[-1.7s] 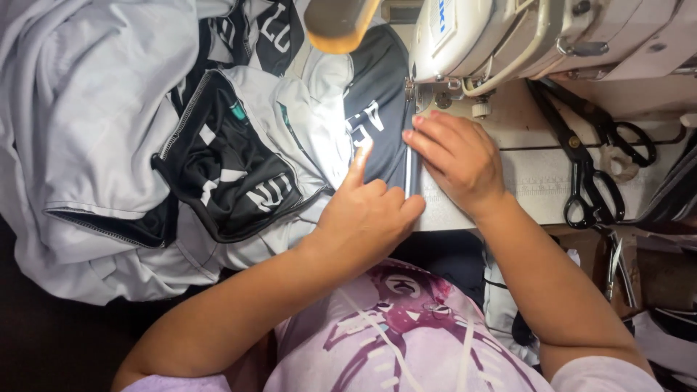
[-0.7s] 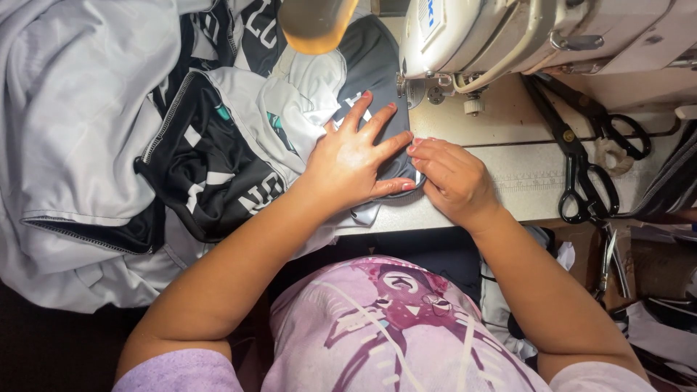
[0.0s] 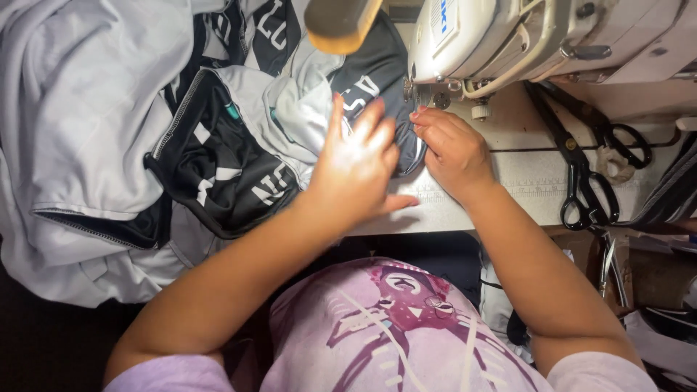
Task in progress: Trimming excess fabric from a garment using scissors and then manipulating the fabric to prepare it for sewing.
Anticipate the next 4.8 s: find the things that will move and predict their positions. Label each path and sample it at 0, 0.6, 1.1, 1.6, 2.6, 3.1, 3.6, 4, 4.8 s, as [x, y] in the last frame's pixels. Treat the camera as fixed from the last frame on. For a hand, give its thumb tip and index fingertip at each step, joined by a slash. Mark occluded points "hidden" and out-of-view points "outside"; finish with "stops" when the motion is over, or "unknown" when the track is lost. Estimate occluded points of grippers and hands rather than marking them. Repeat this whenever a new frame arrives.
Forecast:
light gray and black jersey: [294, 125] [298, 133] [296, 134] [293, 131] [329, 176] [329, 175] [323, 166] [321, 163] [335, 177]
left hand: [406, 195]/[393, 153] [418, 186]/[420, 120] [416, 183]/[413, 134] [418, 165]/[411, 111] [412, 190]/[415, 118] [410, 193]/[411, 131] [412, 174]/[408, 107] [403, 210]/[362, 196] [310, 121]/[311, 85]
right hand: [419, 128]/[418, 132] [418, 170]/[418, 148] [426, 160]/[421, 155] [432, 135]/[420, 135] [420, 142]/[425, 133] [425, 153]/[422, 141] [433, 124]/[419, 118] [432, 185]/[411, 171] [397, 235]/[397, 224]

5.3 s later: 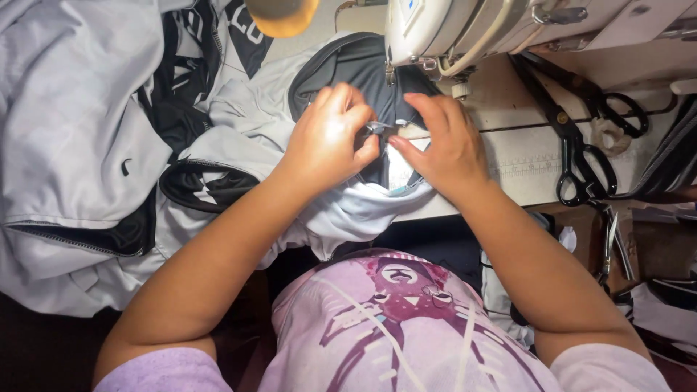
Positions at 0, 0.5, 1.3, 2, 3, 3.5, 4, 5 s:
light gray and black jersey: [300, 163] [302, 156] [300, 152] [287, 150] [294, 144] [295, 137] [293, 133] [290, 133]
left hand: [372, 137]/[365, 123] [367, 124]/[391, 98] [370, 138]/[390, 105] [389, 192]/[382, 163] [393, 166]/[383, 124] [396, 169]/[389, 117] [392, 166]/[388, 114] [392, 160]/[388, 112]
right hand: [398, 133]/[411, 98] [397, 119]/[396, 118] [405, 118]/[404, 115] [376, 184]/[377, 176] [430, 131]/[421, 105] [417, 139]/[403, 138] [422, 120]/[401, 111] [409, 135]/[399, 127]

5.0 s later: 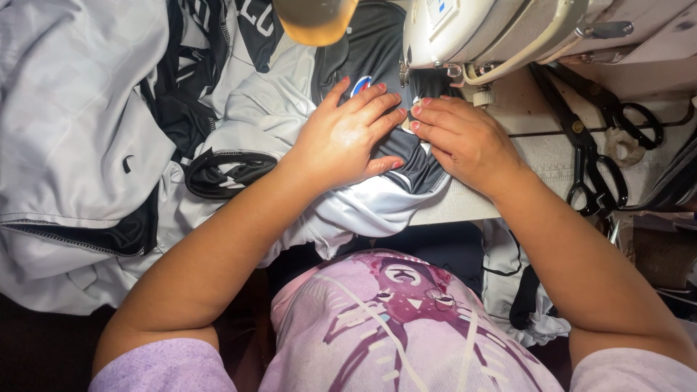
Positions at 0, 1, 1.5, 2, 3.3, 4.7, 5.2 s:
light gray and black jersey: [300, 131] [298, 125] [306, 118] [309, 114] [312, 116] [306, 116] [330, 117]
left hand: [403, 163]/[402, 113] [389, 147]/[384, 128] [364, 196]/[378, 155] [395, 182]/[404, 116] [415, 184]/[407, 112] [422, 160]/[412, 89] [394, 202]/[409, 156]
right hand: [422, 138]/[412, 129] [414, 131]/[415, 122] [405, 192]/[407, 154] [423, 171]/[412, 147] [407, 155]/[408, 139] [416, 125]/[413, 107] [409, 184]/[415, 159]

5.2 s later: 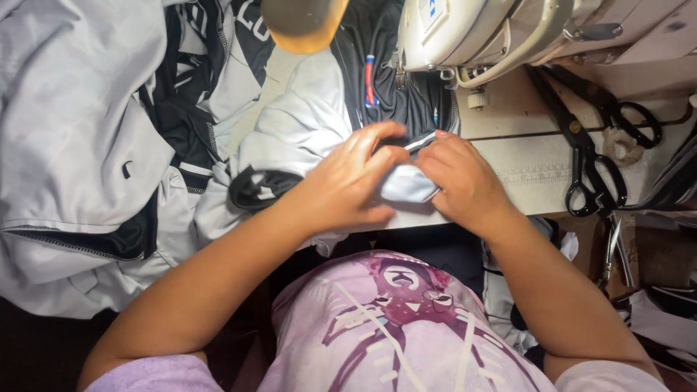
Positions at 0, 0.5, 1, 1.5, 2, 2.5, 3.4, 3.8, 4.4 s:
light gray and black jersey: [327, 120] [322, 110] [326, 110] [322, 115] [316, 112] [354, 189] [376, 196] [378, 185] [378, 184]
left hand: [391, 204]/[406, 158] [380, 151]/[388, 129] [394, 142]/[404, 133] [400, 201]/[403, 139] [406, 186]/[404, 121] [424, 273]/[403, 246] [336, 124]/[331, 106] [414, 173]/[417, 106] [409, 180]/[405, 120]
right hand: [406, 186]/[412, 160] [418, 146]/[418, 127] [416, 167]/[410, 160] [419, 164]/[420, 159] [413, 150]/[418, 141] [412, 159]/[395, 153] [429, 134]/[407, 119] [426, 148]/[404, 126] [430, 142]/[414, 125]

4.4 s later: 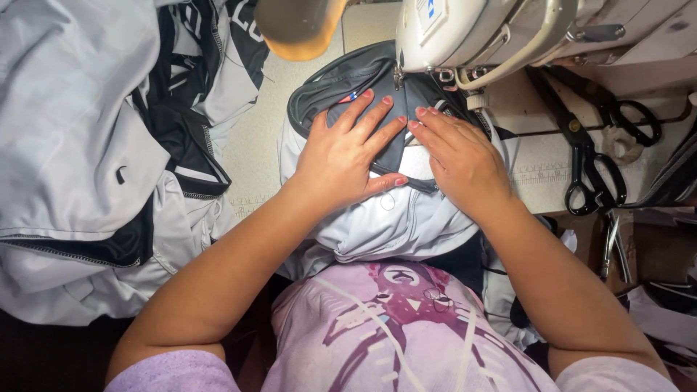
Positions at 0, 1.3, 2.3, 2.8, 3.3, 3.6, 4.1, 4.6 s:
light gray and black jersey: [376, 185] [370, 182] [379, 175] [283, 172] [299, 131] [297, 132] [300, 136] [299, 140]
left hand: [407, 180]/[403, 120] [354, 160]/[327, 166] [406, 219]/[362, 170] [103, 102]/[75, 46] [356, 147]/[341, 144] [357, 175]/[336, 184] [321, 169]/[316, 162] [333, 166]/[326, 183]
right hand: [428, 142]/[411, 125] [414, 185]/[416, 183] [413, 118]/[401, 108] [398, 207]/[408, 183] [420, 168]/[425, 164] [390, 158]/[396, 155] [375, 136]/[371, 130] [369, 134]/[371, 129]

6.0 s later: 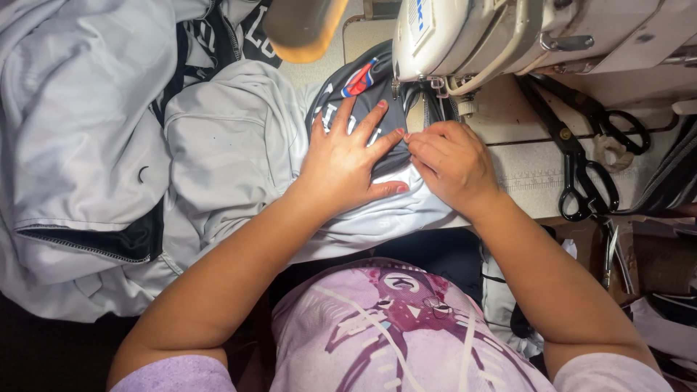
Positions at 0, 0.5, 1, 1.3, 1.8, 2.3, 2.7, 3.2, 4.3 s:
left hand: [404, 189]/[399, 135] [403, 171]/[398, 118] [334, 157]/[333, 145] [347, 154]/[335, 156] [412, 178]/[389, 155] [428, 173]/[433, 128] [420, 172]/[416, 130] [473, 108]/[448, 116] [410, 185]/[398, 132]
right hand: [410, 149]/[410, 149] [409, 133]/[407, 132] [425, 150]/[433, 148] [413, 145]/[413, 145] [386, 165]/[398, 160] [401, 172]/[409, 173] [407, 167]/[413, 169] [413, 172]/[426, 183] [406, 146]/[407, 146]

